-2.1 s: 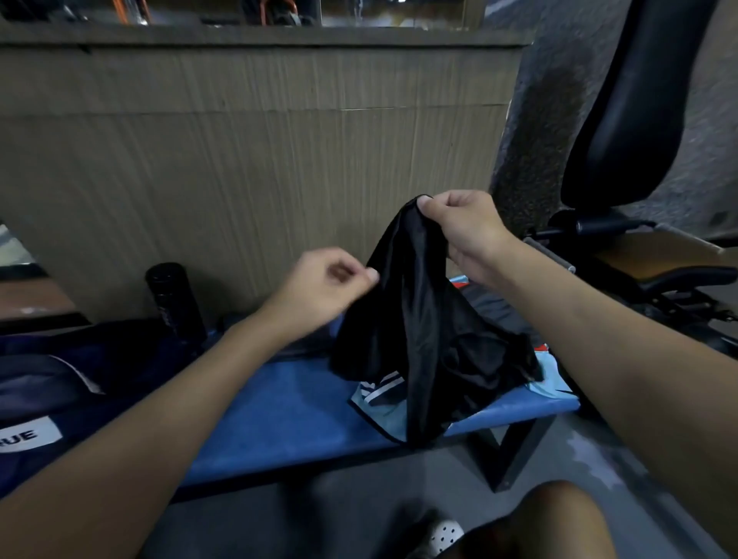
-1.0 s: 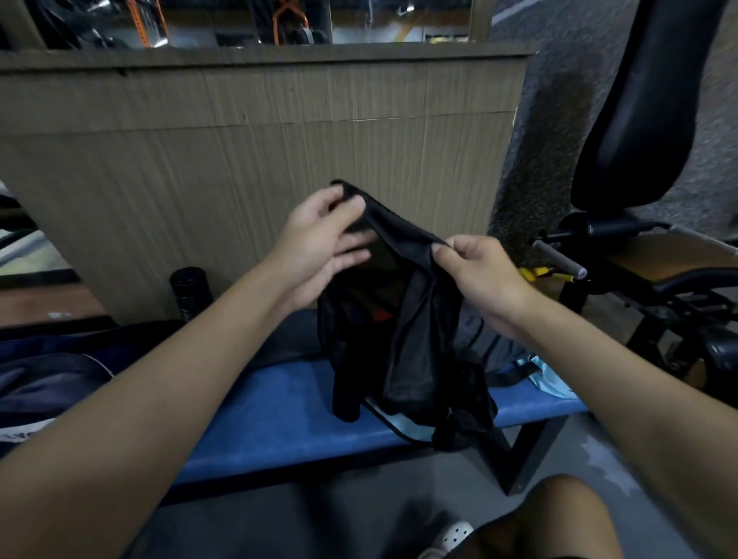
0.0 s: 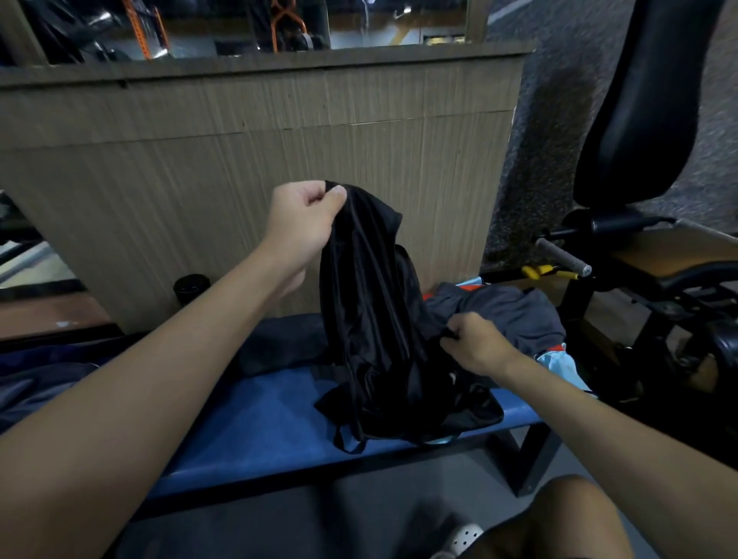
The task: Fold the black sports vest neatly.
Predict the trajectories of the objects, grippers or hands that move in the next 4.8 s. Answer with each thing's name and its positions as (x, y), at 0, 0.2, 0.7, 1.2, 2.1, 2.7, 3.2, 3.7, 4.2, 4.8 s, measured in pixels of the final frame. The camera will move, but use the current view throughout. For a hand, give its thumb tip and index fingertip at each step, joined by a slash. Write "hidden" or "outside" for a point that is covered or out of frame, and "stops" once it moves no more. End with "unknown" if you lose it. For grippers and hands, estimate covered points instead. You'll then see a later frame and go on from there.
black sports vest: (386, 334) (396, 342) (403, 353) (393, 355) (397, 357) (398, 372) (393, 366) (389, 367) (389, 372) (382, 363)
left hand: (338, 194)/(348, 217) (331, 221)/(324, 206) (407, 247)/(400, 242) (363, 239)/(377, 242) (331, 247)/(339, 231) (298, 252)/(314, 249) (345, 225)/(367, 236) (325, 257)/(325, 256) (308, 240)/(302, 248) (312, 221)/(346, 219)
right hand: (447, 342)/(458, 346) (450, 288)/(452, 296) (409, 219)/(397, 225) (399, 257)/(411, 250) (466, 229)/(445, 221) (482, 250)/(458, 234) (390, 263)/(406, 283) (417, 251)/(409, 230) (442, 245)/(452, 244) (406, 239)/(381, 238)

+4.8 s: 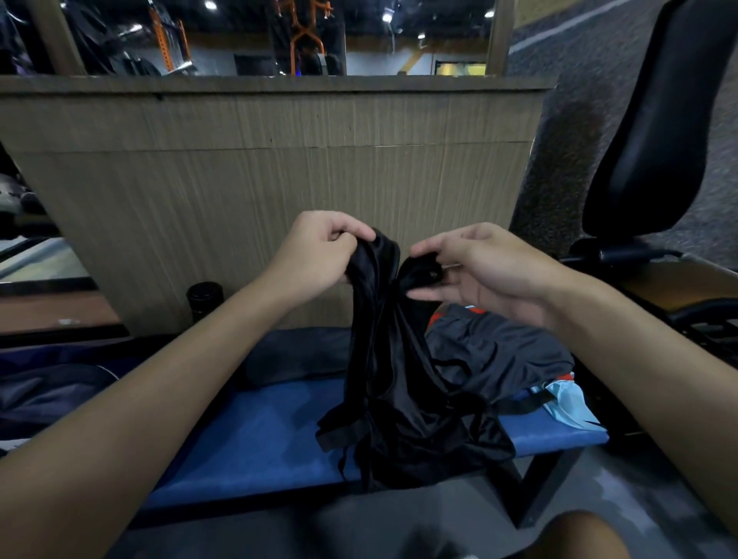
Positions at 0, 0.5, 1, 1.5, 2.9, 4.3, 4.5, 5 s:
black sports vest: (404, 386) (408, 380) (385, 390) (372, 390) (363, 389) (374, 394) stops
left hand: (341, 240)/(374, 241) (365, 225)/(390, 226) (377, 248)/(383, 249) (341, 249)/(349, 261) (331, 254)/(347, 245) (333, 257)/(347, 243) (333, 260)/(349, 243) (333, 262)/(340, 230)
right hand: (432, 263)/(408, 261) (393, 252)/(406, 259) (371, 241)/(401, 253) (387, 272)/(401, 267) (414, 244)/(409, 283) (405, 264)/(415, 267) (409, 263)/(427, 263) (417, 262)/(416, 267)

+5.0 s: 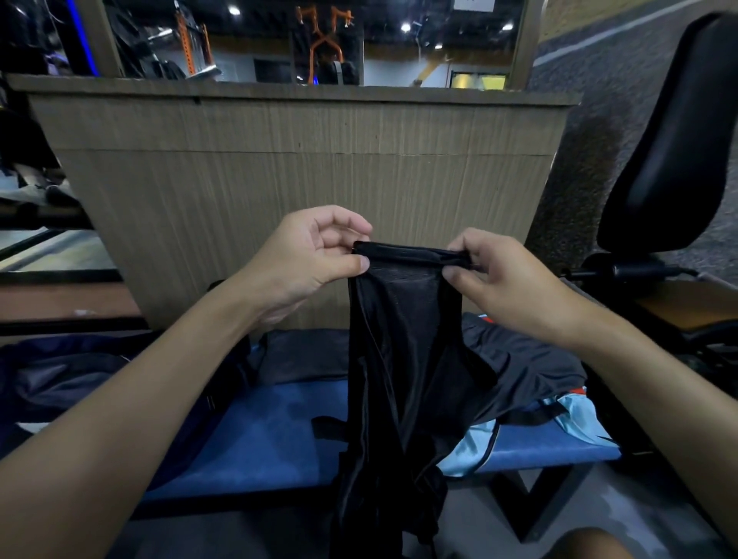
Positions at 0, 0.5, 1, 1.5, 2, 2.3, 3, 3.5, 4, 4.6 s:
black sports vest: (404, 392) (409, 409) (436, 405) (362, 289) (445, 354) (469, 375) (448, 372) (434, 367) (409, 364) (406, 374)
left hand: (364, 266)/(373, 235) (404, 289)/(393, 248) (399, 335)/(397, 337) (385, 188)/(387, 185) (484, 290)/(486, 287) (500, 329)/(499, 314) (452, 325)/(458, 323) (323, 393)/(325, 378) (316, 374)/(319, 367) (326, 365)/(328, 351)
right hand: (445, 269)/(444, 273) (411, 265)/(410, 271) (437, 233)/(432, 238) (474, 191)/(472, 194) (542, 283)/(540, 282) (547, 311)/(549, 316) (505, 334)/(508, 324) (367, 410)/(365, 391) (401, 399)/(393, 403) (347, 393)/(353, 362)

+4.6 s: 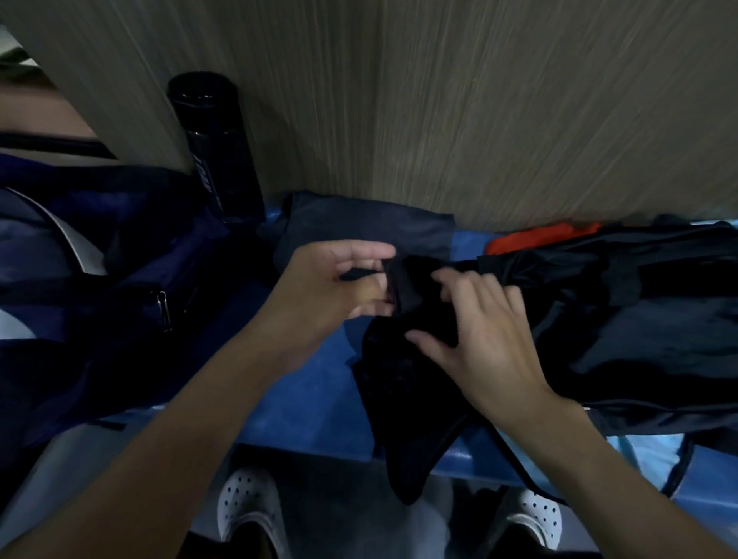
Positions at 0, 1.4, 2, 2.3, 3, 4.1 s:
black sports vest: (553, 334) (544, 330) (606, 324) (574, 325) (577, 323) (536, 351)
left hand: (385, 282)/(391, 253) (364, 251)/(379, 257) (405, 271)/(386, 300) (362, 250)/(374, 263) (339, 261)/(349, 281) (430, 334)/(433, 316)
right hand: (414, 332)/(436, 280) (558, 283)/(549, 279) (498, 315)/(499, 276) (416, 464)/(412, 420) (479, 368)/(461, 352) (522, 275)/(516, 263)

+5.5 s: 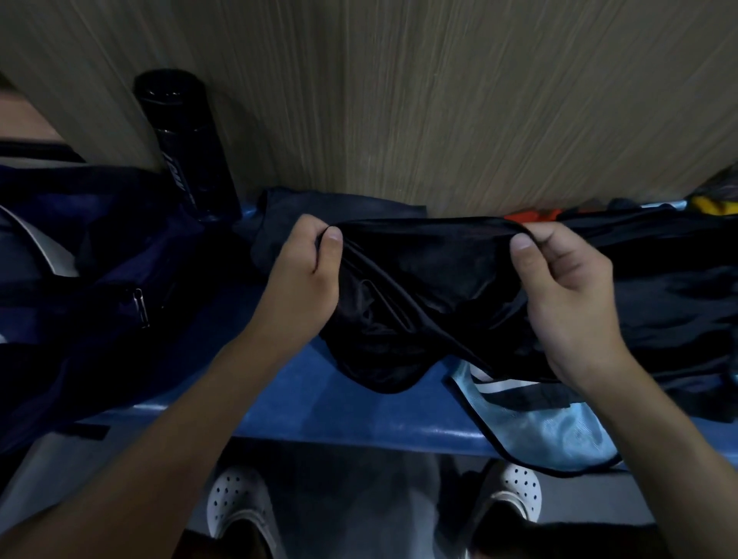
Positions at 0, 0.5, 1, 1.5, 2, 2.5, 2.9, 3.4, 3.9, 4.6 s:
black sports vest: (507, 300) (566, 298) (535, 296) (554, 297) (545, 305) (541, 309) (531, 305) (531, 304) (529, 312) (530, 306)
left hand: (334, 226)/(338, 253) (416, 311)/(420, 289) (320, 228)/(301, 267) (367, 248)/(374, 270) (366, 293)/(356, 301) (376, 286)/(372, 288) (351, 281)/(354, 286) (362, 314)/(347, 322) (337, 288)/(375, 262) (346, 277)/(377, 247)
right hand: (515, 235)/(501, 242) (416, 302)/(413, 283) (458, 365)/(462, 376) (488, 364)/(468, 321) (506, 371)/(492, 380) (443, 344)/(428, 306) (447, 376)/(446, 358) (457, 375)/(465, 364) (475, 351)/(481, 341) (461, 376)/(502, 372)

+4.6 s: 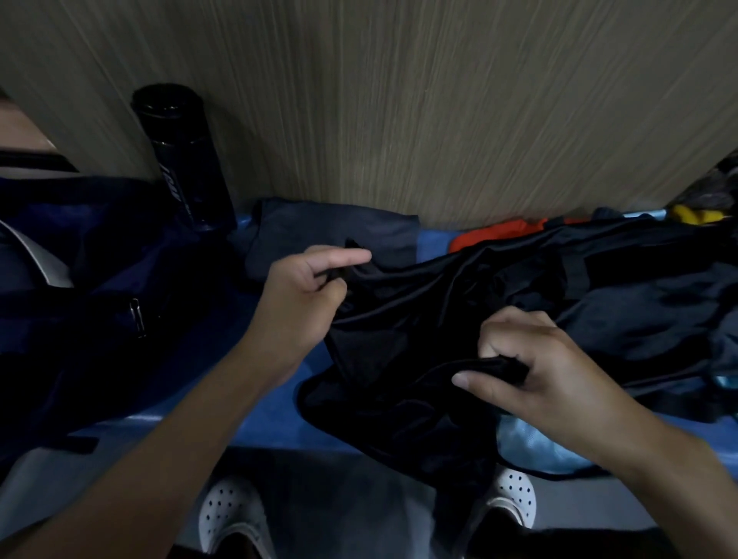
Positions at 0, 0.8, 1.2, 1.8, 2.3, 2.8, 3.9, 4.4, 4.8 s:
black sports vest: (519, 311) (554, 308) (579, 311) (584, 308) (568, 318) (548, 351) (575, 337) (564, 333) (574, 326)
left hand: (341, 285)/(371, 256) (446, 354)/(446, 342) (456, 357)/(453, 329) (427, 320)/(423, 310) (421, 312)/(426, 294) (420, 335)/(423, 335) (384, 309)/(392, 303) (361, 295)/(380, 272) (363, 297)/(392, 284)
right hand: (455, 381)/(494, 376) (452, 362)/(481, 357) (440, 338)/(456, 335) (449, 321)/(471, 320) (426, 307)/(446, 307) (488, 436)/(475, 405) (434, 324)/(417, 309) (407, 317)/(405, 307) (406, 314)/(411, 316)

